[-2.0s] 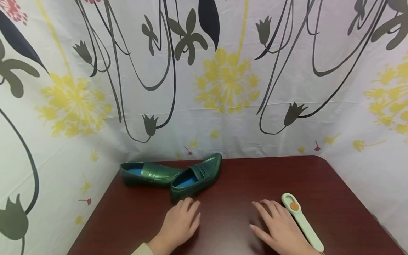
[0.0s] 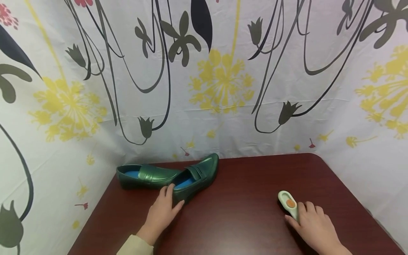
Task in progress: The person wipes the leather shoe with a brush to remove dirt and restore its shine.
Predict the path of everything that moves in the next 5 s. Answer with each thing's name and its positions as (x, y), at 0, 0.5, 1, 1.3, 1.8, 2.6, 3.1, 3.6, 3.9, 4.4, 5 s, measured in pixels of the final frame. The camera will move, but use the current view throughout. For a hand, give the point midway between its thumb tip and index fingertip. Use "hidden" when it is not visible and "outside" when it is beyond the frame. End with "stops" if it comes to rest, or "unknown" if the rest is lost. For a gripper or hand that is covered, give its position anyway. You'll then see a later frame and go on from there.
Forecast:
green leather loafer: (194, 179) (195, 179) (195, 179) (196, 180) (198, 181) (210, 187) (219, 192) (224, 194) (225, 194) (226, 194) (231, 193)
pale green brush with orange button: (293, 209) (294, 209) (292, 209) (291, 209) (289, 207) (285, 206) (278, 206) (273, 205) (270, 205) (266, 204) (260, 202)
left hand: (181, 193) (182, 194) (181, 195) (181, 195) (182, 196) (190, 197) (195, 198) (201, 198) (201, 196) (202, 195) (207, 192)
right hand: (297, 212) (298, 218) (298, 217) (297, 217) (294, 214) (290, 213) (281, 211) (277, 210) (273, 209) (269, 208) (263, 206)

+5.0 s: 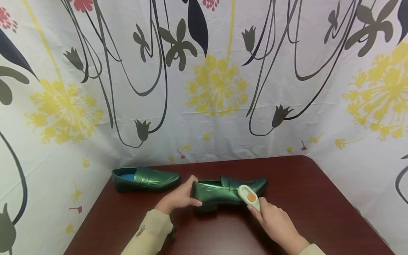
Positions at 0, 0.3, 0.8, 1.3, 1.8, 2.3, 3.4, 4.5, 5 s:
green leather loafer: (227, 194) (228, 193) (227, 191) (227, 187) (230, 188) stops
pale green brush with orange button: (254, 202) (253, 202) (247, 201) (240, 201) (232, 202) (229, 202) (218, 196) (208, 191) (208, 191)
right hand: (258, 206) (256, 206) (250, 206) (242, 205) (235, 206) (233, 206) (223, 200) (213, 194) (214, 194)

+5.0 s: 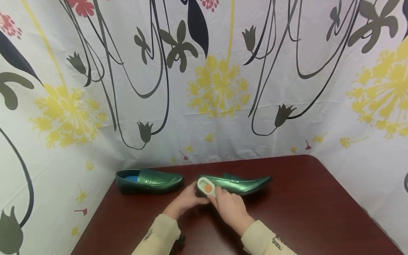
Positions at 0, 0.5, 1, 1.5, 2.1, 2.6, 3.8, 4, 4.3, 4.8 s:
green leather loafer: (234, 186) (233, 185) (233, 184) (234, 184) (239, 184) (224, 186) (231, 186) stops
pale green brush with orange button: (211, 192) (215, 192) (220, 191) (227, 191) (234, 191) (239, 191) (251, 190) (253, 190) (258, 189) (267, 188)
right hand: (217, 195) (222, 195) (227, 195) (233, 195) (240, 196) (244, 197) (255, 196) (257, 195) (263, 195) (270, 193)

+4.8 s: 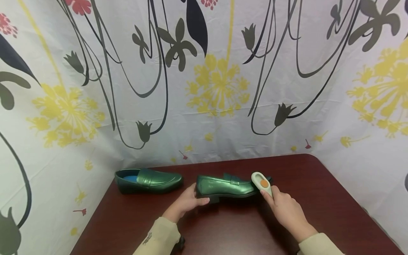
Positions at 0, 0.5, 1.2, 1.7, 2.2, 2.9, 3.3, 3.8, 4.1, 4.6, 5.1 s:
pale green brush with orange button: (266, 188) (273, 186) (275, 185) (276, 183) (278, 183) (279, 181) (279, 182) (278, 183) (276, 183) (273, 184) (271, 185)
right hand: (270, 193) (276, 192) (278, 190) (278, 189) (279, 188) (281, 186) (281, 187) (279, 188) (277, 188) (275, 189) (272, 190)

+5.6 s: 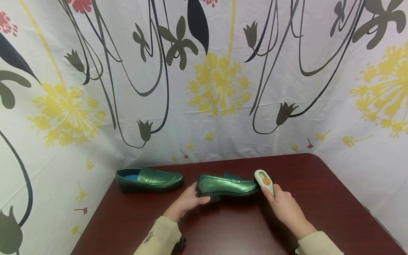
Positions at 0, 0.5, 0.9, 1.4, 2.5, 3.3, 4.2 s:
green leather loafer: (233, 186) (232, 186) (233, 186) (232, 186) (224, 186) (239, 184) (235, 184)
pale green brush with orange button: (268, 186) (265, 187) (258, 188) (254, 189) (240, 189) (232, 189) (224, 189)
right hand: (270, 190) (266, 191) (260, 194) (256, 195) (243, 195) (235, 195) (227, 194)

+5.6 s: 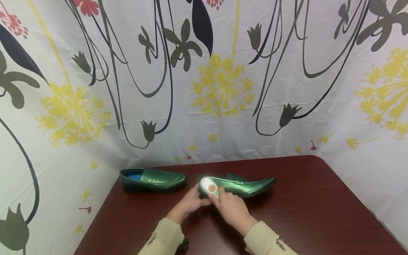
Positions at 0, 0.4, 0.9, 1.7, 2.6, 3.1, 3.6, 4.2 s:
green leather loafer: (237, 187) (237, 187) (237, 187) (237, 187) (237, 187) (237, 186) (238, 186) (225, 188)
pale green brush with orange button: (214, 192) (213, 193) (212, 195) (217, 196) (223, 197) (228, 198) (233, 198) (241, 196)
right hand: (219, 197) (218, 198) (219, 200) (223, 201) (229, 202) (235, 203) (239, 203) (248, 203)

